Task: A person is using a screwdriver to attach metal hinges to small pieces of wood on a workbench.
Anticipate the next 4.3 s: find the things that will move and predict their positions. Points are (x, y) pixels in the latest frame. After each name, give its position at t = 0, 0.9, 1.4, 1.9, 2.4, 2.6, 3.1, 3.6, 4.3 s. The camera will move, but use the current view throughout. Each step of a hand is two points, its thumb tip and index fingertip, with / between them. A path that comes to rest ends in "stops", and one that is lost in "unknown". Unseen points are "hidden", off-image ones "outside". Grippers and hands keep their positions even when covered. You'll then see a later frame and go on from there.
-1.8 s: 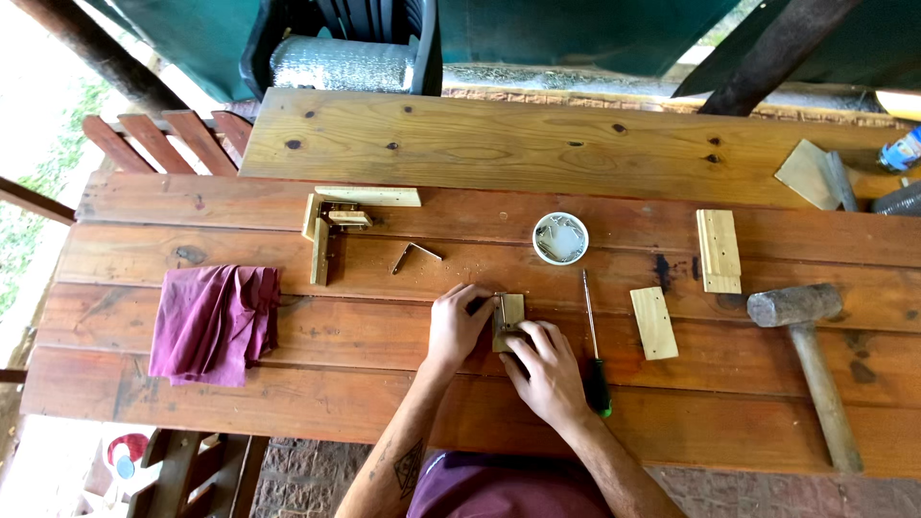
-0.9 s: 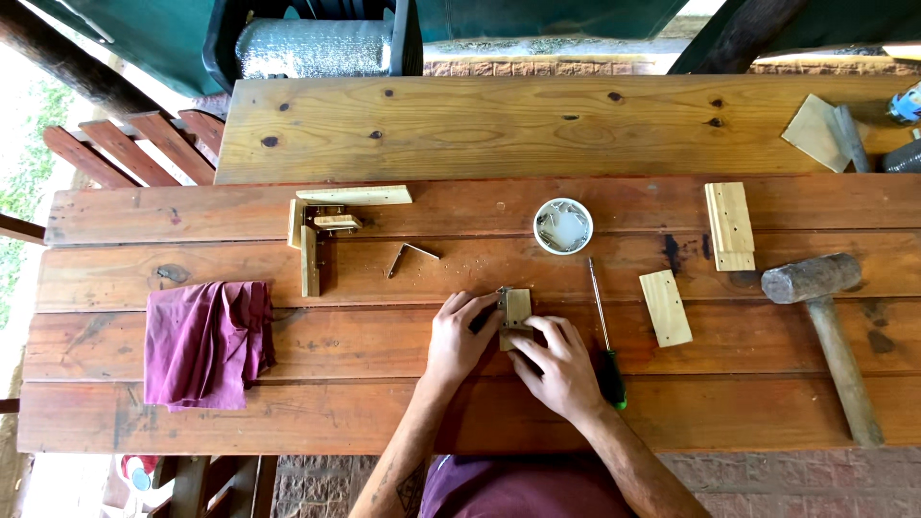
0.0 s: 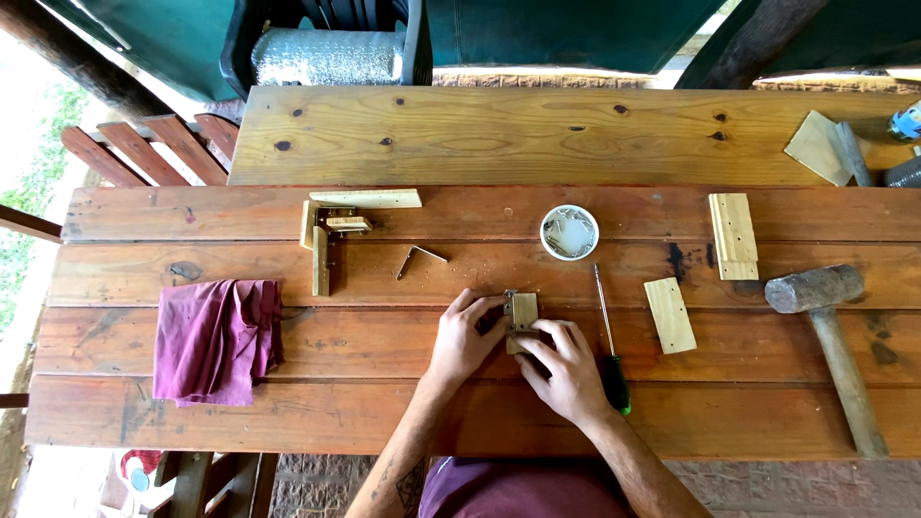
right hand: (518, 353)/(514, 339) (521, 352)/(518, 336) (522, 351)/(517, 334) (523, 353)/(517, 334) (523, 352)/(518, 335) (522, 352)/(519, 336) (543, 320)/(544, 317) (556, 218)/(552, 215) (516, 302)/(518, 306)

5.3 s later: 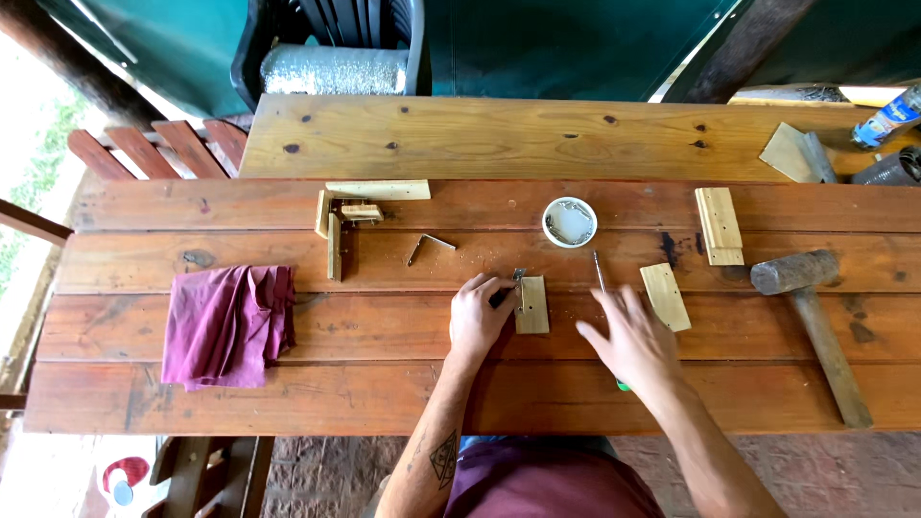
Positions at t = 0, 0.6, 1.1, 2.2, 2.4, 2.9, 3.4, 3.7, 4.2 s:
screwdriver with black and green handle: (610, 317) (588, 259) (501, 270) (559, 265) (552, 267) (551, 267) (549, 260) (549, 254) (540, 254)
right hand: (579, 325)/(592, 295) (664, 265)/(671, 252) (526, 304)/(520, 287) (552, 271)/(557, 253) (548, 272)/(550, 250) (550, 275)/(542, 244) (549, 269)/(544, 253) (542, 263)/(545, 249) (527, 267)/(528, 258)

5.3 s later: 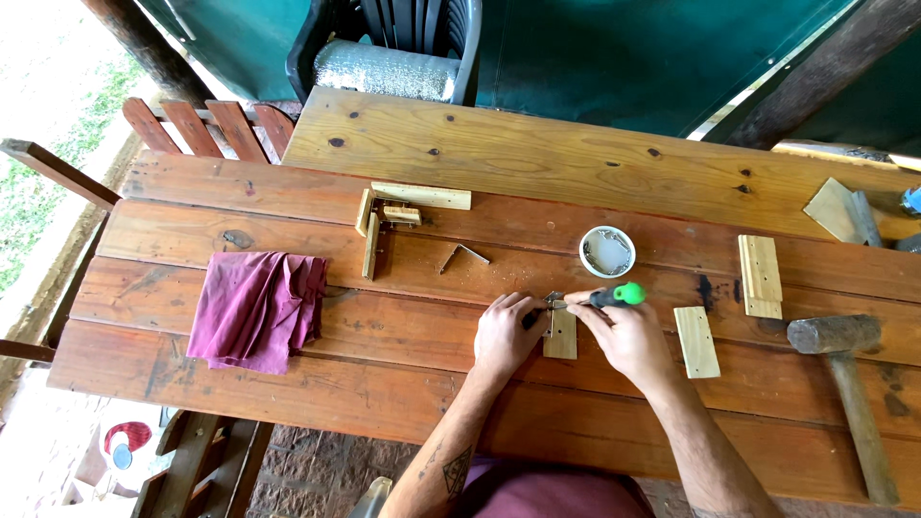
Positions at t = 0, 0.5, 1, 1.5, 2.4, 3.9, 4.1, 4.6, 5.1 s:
screwdriver with black and green handle: (602, 298) (603, 294) (632, 316) (667, 315) (615, 306) (587, 293) (601, 303) (591, 311) (606, 308)
small wooden block with holes: (560, 331) (556, 334) (558, 333) (561, 333) (560, 335) (566, 333) (581, 336) (587, 334) (599, 324)
metal angle bracket: (553, 312) (551, 313) (552, 313) (553, 313) (554, 315) (559, 315) (567, 327) (579, 322) (589, 316)
left hand: (546, 315)/(544, 310) (546, 317)/(545, 311) (548, 318)/(544, 310) (548, 325)/(540, 319) (548, 318)/(547, 312) (551, 318)/(552, 314) (561, 327)/(555, 326) (575, 320)/(573, 315) (588, 314)/(583, 310)
right hand: (572, 302)/(566, 295) (571, 303)/(571, 285) (609, 323)/(618, 296) (699, 344)/(703, 328) (657, 315)/(617, 294) (595, 298)/(617, 300) (635, 299)/(627, 303) (626, 319)/(631, 330) (649, 330)/(657, 341)

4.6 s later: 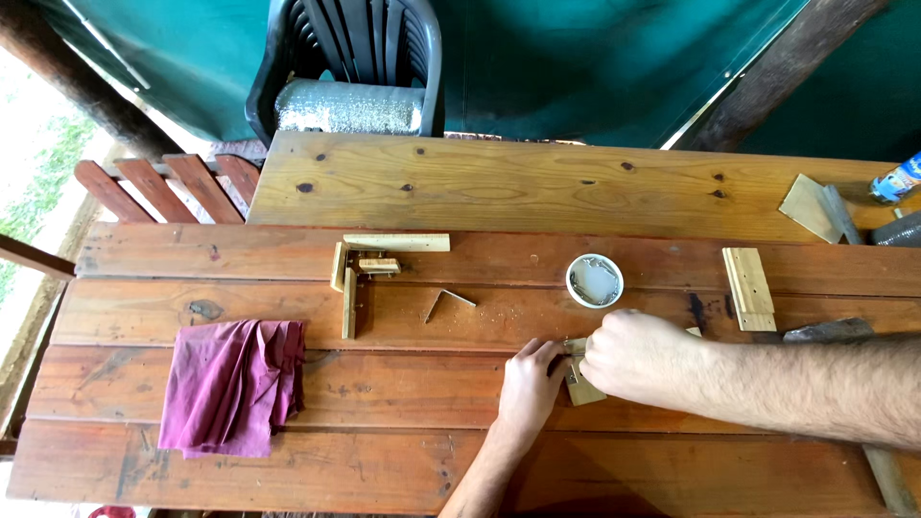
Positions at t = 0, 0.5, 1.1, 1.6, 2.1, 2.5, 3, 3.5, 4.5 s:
screwdriver with black and green handle: (581, 354) (596, 348) (604, 351) (601, 346) (598, 340) (597, 352) (593, 346) stops
small wooden block with holes: (580, 374) (591, 361) (593, 361) (596, 365) (593, 356) (593, 352) (592, 350) (592, 363) (596, 361)
metal angle bracket: (570, 363) (580, 354) (582, 354) (583, 354) (582, 349) (583, 352) (582, 350) (580, 345) (583, 352)
right hand: (618, 360)/(625, 372) (643, 370)/(652, 379) (653, 368)/(632, 360) (636, 338)/(622, 336) (649, 342)/(655, 353) (636, 372)/(650, 374) (642, 373)/(644, 380) (633, 357)/(629, 361) (653, 344)/(661, 344)

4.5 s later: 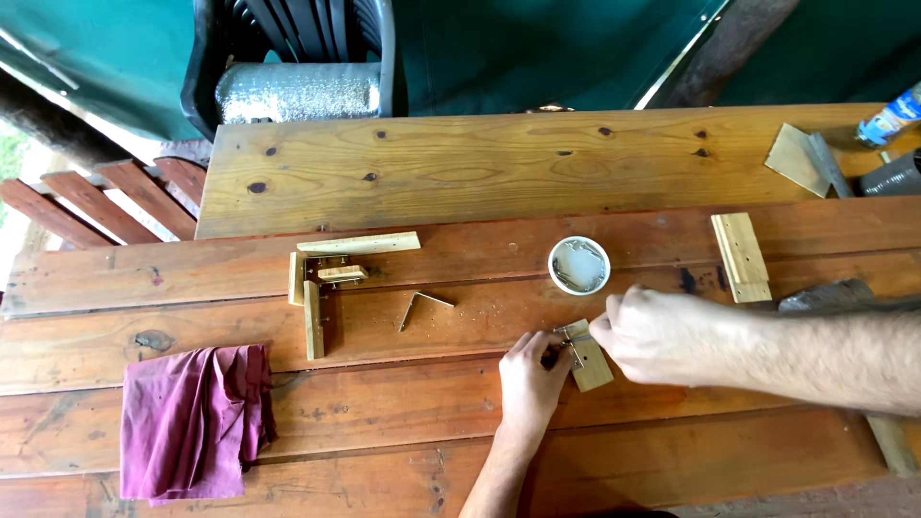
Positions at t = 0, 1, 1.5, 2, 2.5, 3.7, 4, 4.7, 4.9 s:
screwdriver with black and green handle: (587, 338) (605, 333) (602, 347) (586, 326) (569, 318) (689, 340) (708, 386) stops
small wooden block with holes: (586, 355) (586, 354) (586, 355) (586, 352) (585, 352) (566, 366) stops
metal angle bracket: (571, 347) (574, 345) (574, 346) (572, 345) (570, 344) (550, 356) stops
left hand: (564, 349)/(562, 349) (563, 350)/(559, 347) (565, 349)/(564, 344) (565, 347)/(561, 343) (564, 348)/(561, 343) (547, 361)/(547, 350) stops
right hand: (645, 337)/(653, 336) (659, 329)/(638, 339) (624, 343)/(633, 333) (650, 340)/(661, 346) (638, 349)/(632, 345) (665, 347)/(673, 330) (598, 278)/(599, 276) (580, 295)/(569, 288) (598, 292)/(590, 289)

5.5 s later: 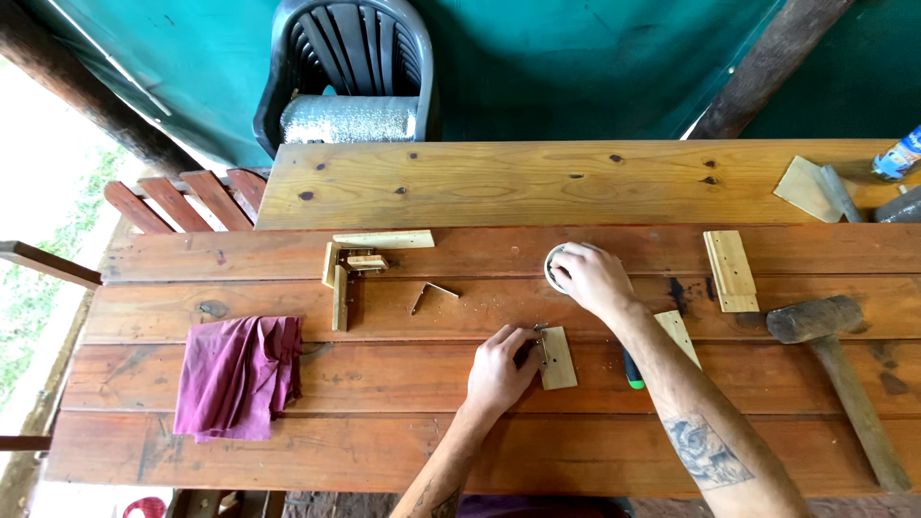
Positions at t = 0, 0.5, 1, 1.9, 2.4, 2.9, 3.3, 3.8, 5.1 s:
screwdriver with black and green handle: (630, 360) (630, 360) (630, 360) (630, 360) (623, 332) (674, 336) (570, 338) (582, 321) (541, 325)
right hand: (553, 267)/(559, 272) (547, 358)/(548, 360) (555, 358)/(552, 361) (549, 347)/(545, 346) (607, 382)/(625, 336) (710, 346)/(705, 321) (615, 346)/(604, 333) (615, 342)/(613, 328) (584, 360)/(571, 325)

